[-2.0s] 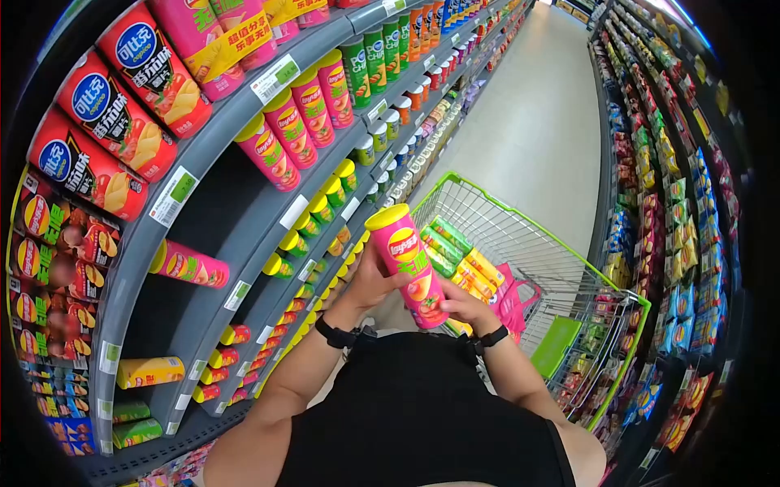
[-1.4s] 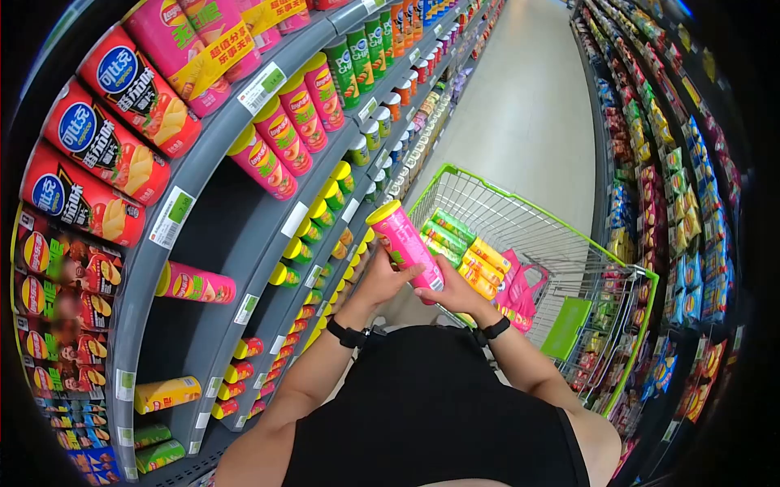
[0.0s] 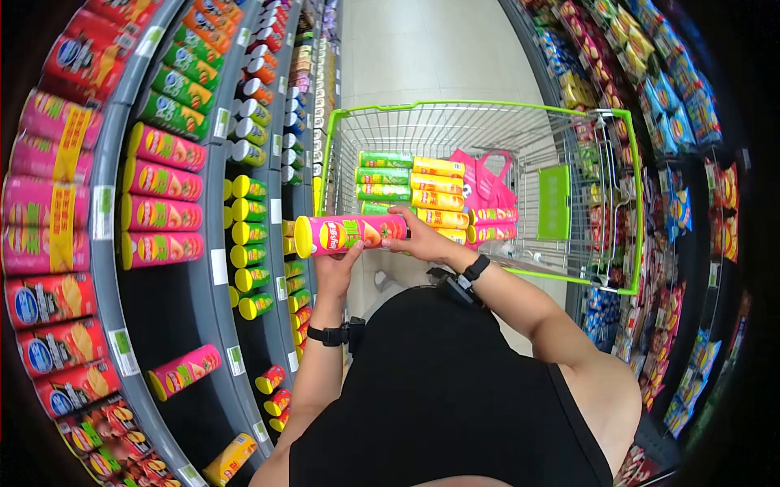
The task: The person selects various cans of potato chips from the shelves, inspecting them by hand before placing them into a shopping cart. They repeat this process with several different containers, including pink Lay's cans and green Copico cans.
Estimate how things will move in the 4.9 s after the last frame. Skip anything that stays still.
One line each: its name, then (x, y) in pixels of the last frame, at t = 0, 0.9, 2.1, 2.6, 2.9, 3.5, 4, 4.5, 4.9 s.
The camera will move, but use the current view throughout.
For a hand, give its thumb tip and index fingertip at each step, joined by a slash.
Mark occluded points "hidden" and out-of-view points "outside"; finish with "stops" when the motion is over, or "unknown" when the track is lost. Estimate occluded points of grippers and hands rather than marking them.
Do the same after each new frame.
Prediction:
pink Lay's chip can: (351, 233) (492, 198) (489, 203) (496, 170) stops
pink Lay's chip can: (162, 248) (162, 248) (162, 248) (162, 248) (162, 248) (156, 247) (168, 248) (212, 266) (335, 243)
left hand: (361, 242)/(346, 225) (476, 241)/(472, 230) (457, 238)/(454, 230) (409, 248)/(405, 237) (328, 224)/(321, 216) (169, 242)/(136, 278) (177, 264)/(163, 278) (213, 291)/(176, 299) (331, 295)/(289, 258)
right hand: (384, 243)/(388, 214) (520, 189)/(523, 190) (497, 203)/(499, 206) (498, 214)/(500, 217) (489, 212)/(486, 215) (471, 212)/(469, 212) (444, 197)/(443, 200) (399, 196)/(400, 198) (338, 225)/(326, 229)

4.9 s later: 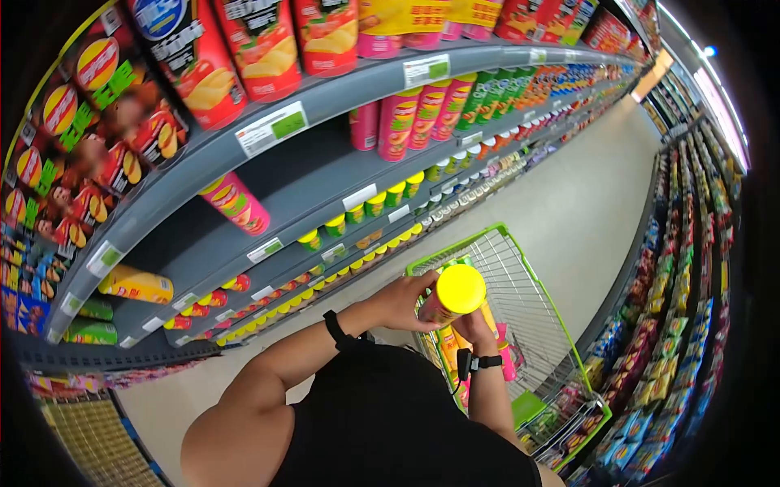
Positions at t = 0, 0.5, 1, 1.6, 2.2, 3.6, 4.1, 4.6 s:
pink Lay's chip can: (448, 298) (445, 291) (493, 333) (519, 351) (506, 311) (487, 370) stops
left hand: (438, 329)/(443, 278) (448, 320)/(453, 294) (509, 330)/(521, 290) (527, 375)/(539, 344) (515, 321)/(516, 300) (467, 371)/(470, 360) (464, 371)/(470, 361) (450, 317)/(452, 309)
right hand: (469, 296)/(448, 283) (469, 326)/(456, 304) (499, 363)/(495, 351) (483, 380)/(505, 377) (493, 348)/(521, 333) (491, 380)/(496, 372) (471, 374)/(480, 367) (467, 366)/(462, 367)

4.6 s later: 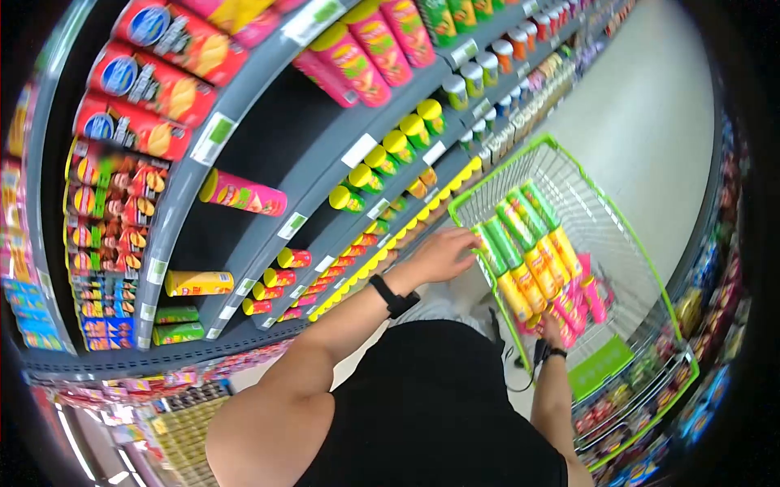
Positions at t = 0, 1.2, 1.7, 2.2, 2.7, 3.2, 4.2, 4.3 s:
pink Lay's chip can: (323, 77) (299, 106) (354, 204) (476, 248) (458, 246) (399, 241) (274, 294) (272, 298)
left hand: (474, 258)/(476, 248) (317, 111)/(290, 101) (381, 217)/(372, 186) (425, 296)/(436, 240) (407, 303)/(417, 231) (353, 307)/(343, 249) (255, 321)/(235, 306) (250, 324)/(233, 308)
right hand: (544, 310)/(541, 310) (535, 302)/(534, 304) (530, 267)/(531, 263) (488, 249)/(477, 235) (488, 286)/(481, 265) (443, 275)/(432, 260) (331, 305)/(318, 299) (330, 307)/(316, 301)

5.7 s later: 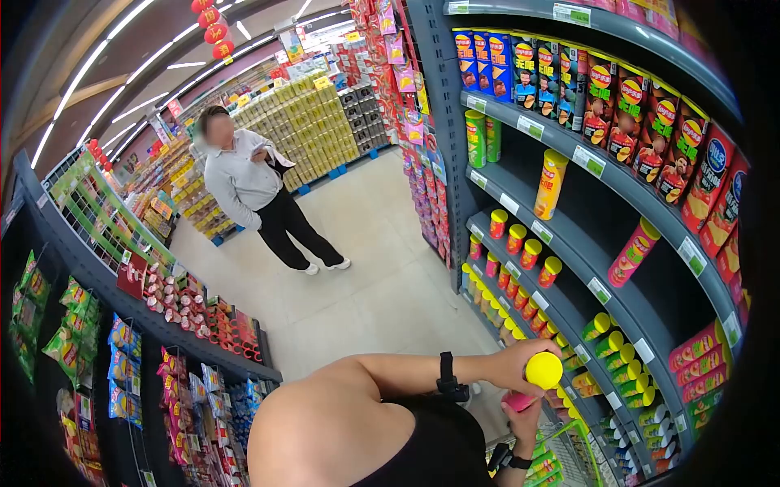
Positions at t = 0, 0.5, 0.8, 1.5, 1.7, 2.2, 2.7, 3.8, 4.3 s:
pink Lay's chip can: (531, 384) (534, 363) (530, 350) (529, 343) (535, 356) (553, 405) (556, 412) (528, 310) (506, 303)
left hand: (540, 394)/(559, 357) (542, 364)/(560, 332) (538, 341)/(554, 310) (538, 334)/(547, 312) (544, 346)/(557, 325) (572, 390)/(589, 367) (577, 396)/(590, 376) (480, 235)/(477, 214) (498, 271)/(501, 262)
right hand: (502, 404)/(524, 385) (505, 392)/(522, 376) (506, 381)/(523, 363) (504, 373)/(525, 349) (511, 385)/(531, 365) (526, 432)/(544, 410) (528, 433)/(545, 417) (518, 337)/(528, 319) (498, 337)/(512, 313)

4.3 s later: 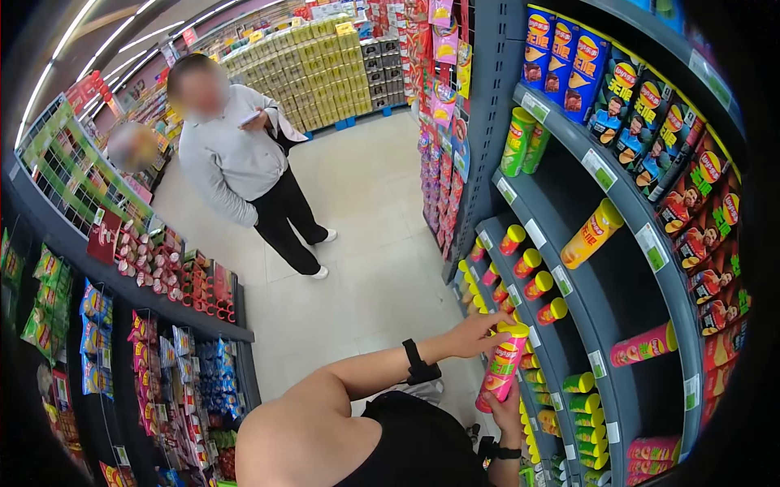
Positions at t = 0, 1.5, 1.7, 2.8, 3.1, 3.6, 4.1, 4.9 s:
pink Lay's chip can: (502, 366) (550, 404) (541, 408) (541, 381) (553, 391) (537, 464) outside outside
left hand: (507, 337)/(513, 323) (524, 390)/(532, 385) (536, 384)/(542, 377) (548, 355)/(557, 340) (570, 358)/(581, 355) (581, 430)/(570, 449) outside outside
right hand: (483, 395)/(504, 371) (528, 433)/(545, 408) (517, 437)/(536, 415) (512, 410)/(547, 392) (518, 421)/(538, 401) (504, 472)/(522, 463) outside outside

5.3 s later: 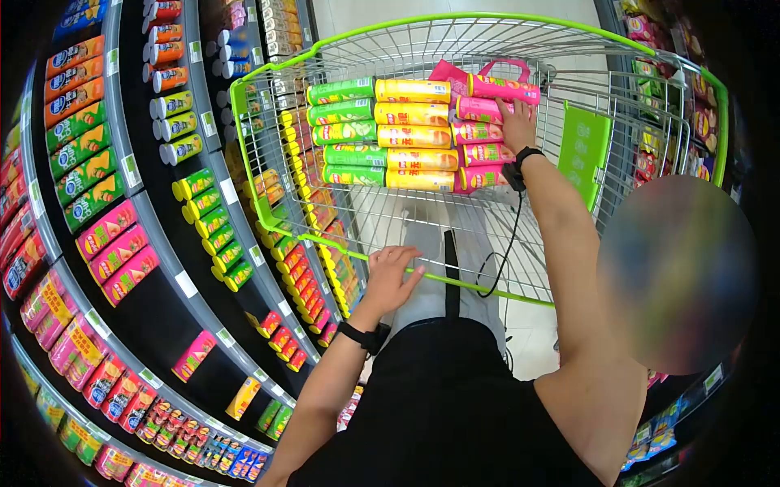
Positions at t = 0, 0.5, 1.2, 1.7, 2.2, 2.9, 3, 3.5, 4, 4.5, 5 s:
pink Lay's chip can: (130, 275) (130, 275) (127, 277) (167, 324) (214, 305) (239, 317) (244, 309) (267, 292) (363, 263) (430, 199) (495, 168)
left hand: (423, 271)/(420, 254) (398, 273)/(393, 259) (130, 280)/(128, 288) (166, 326)/(149, 335) (221, 338)/(199, 311) (238, 341)/(224, 301) (244, 328)/(235, 287) (272, 324)/(258, 278) (372, 297)/(375, 247) (410, 211)/(399, 192) (426, 206)/(417, 194)
right hand: (505, 125)/(501, 101) (496, 133)/(498, 109) (464, 178)/(467, 164) (336, 234)/(335, 225) (233, 332)/(230, 296) (271, 361)/(263, 331) (280, 352)/(265, 337) (312, 346)/(312, 307) (397, 310)/(422, 276) (466, 217)/(469, 183) (505, 187)/(503, 167)

